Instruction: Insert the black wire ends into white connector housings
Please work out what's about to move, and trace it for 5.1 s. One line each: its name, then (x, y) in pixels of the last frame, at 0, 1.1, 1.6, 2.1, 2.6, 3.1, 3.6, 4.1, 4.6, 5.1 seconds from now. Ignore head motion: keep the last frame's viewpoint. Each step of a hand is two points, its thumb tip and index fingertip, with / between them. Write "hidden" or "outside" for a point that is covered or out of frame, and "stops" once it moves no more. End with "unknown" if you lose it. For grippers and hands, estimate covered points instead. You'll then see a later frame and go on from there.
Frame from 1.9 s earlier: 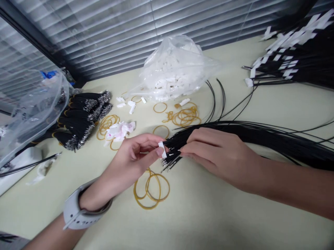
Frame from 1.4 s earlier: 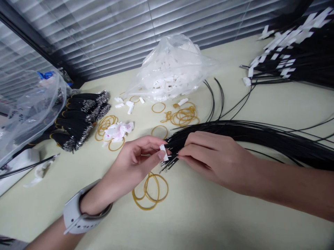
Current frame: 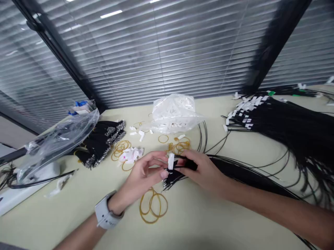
white connector housing with black wires: (171, 161) outside outside (226, 125) (224, 129) stops
white connector housing: (181, 137) (181, 137) (181, 137) (181, 137) (179, 140) (178, 144) (176, 149) (169, 157) stops
left hand: (171, 171)/(169, 158) (220, 174)/(216, 151) (218, 175)/(218, 149) (174, 142)/(175, 136) (184, 146)/(186, 141) (189, 139)/(186, 132) (178, 150)/(173, 150) (170, 158)/(173, 156) (167, 156)/(167, 155) (170, 158)/(168, 157)
right hand: (179, 168)/(182, 166) outside/(275, 48) outside (217, 129)/(213, 117) (191, 170)/(189, 169) (193, 168)/(191, 170) (196, 168)/(192, 171) (190, 166)/(185, 166) (187, 165)/(186, 167) (186, 164)/(185, 166)

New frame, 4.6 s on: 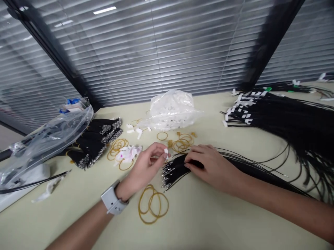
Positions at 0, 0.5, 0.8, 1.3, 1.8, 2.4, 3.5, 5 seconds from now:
white connector housing: (166, 152) (167, 154) (166, 156) (169, 162) (168, 161) (168, 162) (168, 162) (173, 171)
black wires with metal terminals: hidden hidden (183, 157) (186, 159) (187, 160) (187, 162) (187, 161) (185, 168)
left hand: (167, 152)/(167, 151) (170, 155)/(168, 155) (169, 158)/(167, 156) (172, 163)/(171, 162) (170, 162)/(170, 161) (171, 162)/(170, 160) (171, 161)/(170, 159) (177, 170)/(176, 168)
right hand: (189, 161)/(187, 164) (187, 161)/(187, 163) (189, 159)/(187, 161) (192, 160)/(191, 161) (194, 162)/(193, 163) (194, 164)/(192, 165) (195, 163)/(194, 165) (192, 168)/(190, 169)

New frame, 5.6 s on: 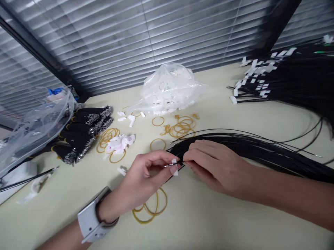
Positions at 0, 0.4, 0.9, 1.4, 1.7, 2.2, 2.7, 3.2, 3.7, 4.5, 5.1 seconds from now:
white connector housing: (175, 167) (173, 161) (168, 157) (169, 159) (170, 162) (170, 163) (171, 160) (171, 163) (172, 166) (165, 153) (164, 152)
black wires with metal terminals: (183, 162) (184, 149) (185, 151) (185, 151) (184, 154) (183, 154) (183, 150) (183, 153) (182, 157) (178, 148) (179, 151)
left hand: (179, 167)/(179, 163) (177, 161)/(175, 155) (174, 156)/(171, 150) (175, 159)/(172, 154) (174, 160)/(173, 155) (177, 162)/(175, 157) (176, 160)/(173, 155) (175, 162)/(174, 158) (177, 164)/(176, 159) (168, 153)/(168, 149) (168, 152)/(166, 147)
right hand: (190, 164)/(187, 165) (193, 153)/(191, 153) (194, 153)/(192, 154) (193, 153)/(190, 153) (194, 157)/(189, 156) (193, 156)/(189, 157) (194, 153)/(190, 153) (194, 157)/(189, 155) (192, 159)/(187, 159) (191, 166)/(181, 164) (190, 156)/(185, 159)

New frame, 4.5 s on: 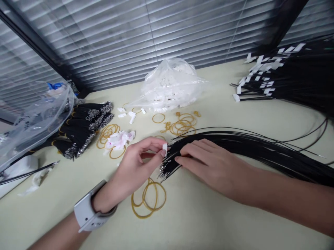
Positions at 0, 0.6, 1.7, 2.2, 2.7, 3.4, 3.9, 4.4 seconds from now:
black wires with metal terminals: (178, 145) (179, 147) (184, 151) (184, 152) (184, 151) (184, 152) stops
right hand: (191, 163)/(181, 160) (190, 153)/(185, 156) (193, 151)/(193, 156) (193, 153)/(193, 158) stops

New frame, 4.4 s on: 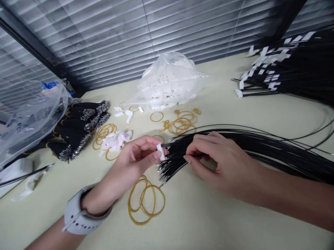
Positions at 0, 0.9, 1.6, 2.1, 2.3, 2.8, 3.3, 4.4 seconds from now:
white connector housing: (161, 152) (162, 151) (168, 157) (169, 159) (169, 159) (170, 160) (171, 161) (164, 150)
black wires with metal terminals: (183, 155) (183, 156) (180, 160) (181, 162) (181, 161) (180, 162) (179, 164) (181, 155)
left hand: (165, 151)/(164, 147) (168, 153)/(164, 147) (174, 163)/(171, 155) (176, 164)/(171, 155) (175, 163)/(171, 155) (175, 165)/(171, 156) (178, 166)/(172, 155) (169, 153)/(165, 144)
right hand: (192, 155)/(191, 159) (192, 157)/(192, 161) (187, 159)/(185, 164) (191, 163)/(188, 169) (191, 162)/(187, 168) (187, 162)/(185, 168) (186, 162)/(183, 168) (190, 158)/(188, 160)

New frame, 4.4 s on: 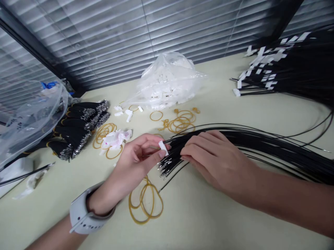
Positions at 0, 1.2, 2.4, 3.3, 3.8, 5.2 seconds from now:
white connector housing: (163, 148) (164, 148) (165, 150) (170, 160) (171, 160) (163, 149)
black wires with metal terminals: (180, 153) (179, 151) (181, 154) (180, 159) (180, 161) (190, 147)
left hand: (169, 151)/(165, 143) (169, 150)/(165, 143) (170, 155)/(168, 146) (179, 165)/(174, 154) (177, 165)/(173, 150) (168, 169)/(166, 148)
right hand: (189, 155)/(187, 157) (190, 155)/(184, 154) (193, 159)/(193, 163) (189, 161)/(187, 162) (187, 164)/(189, 164) (197, 145)/(191, 146)

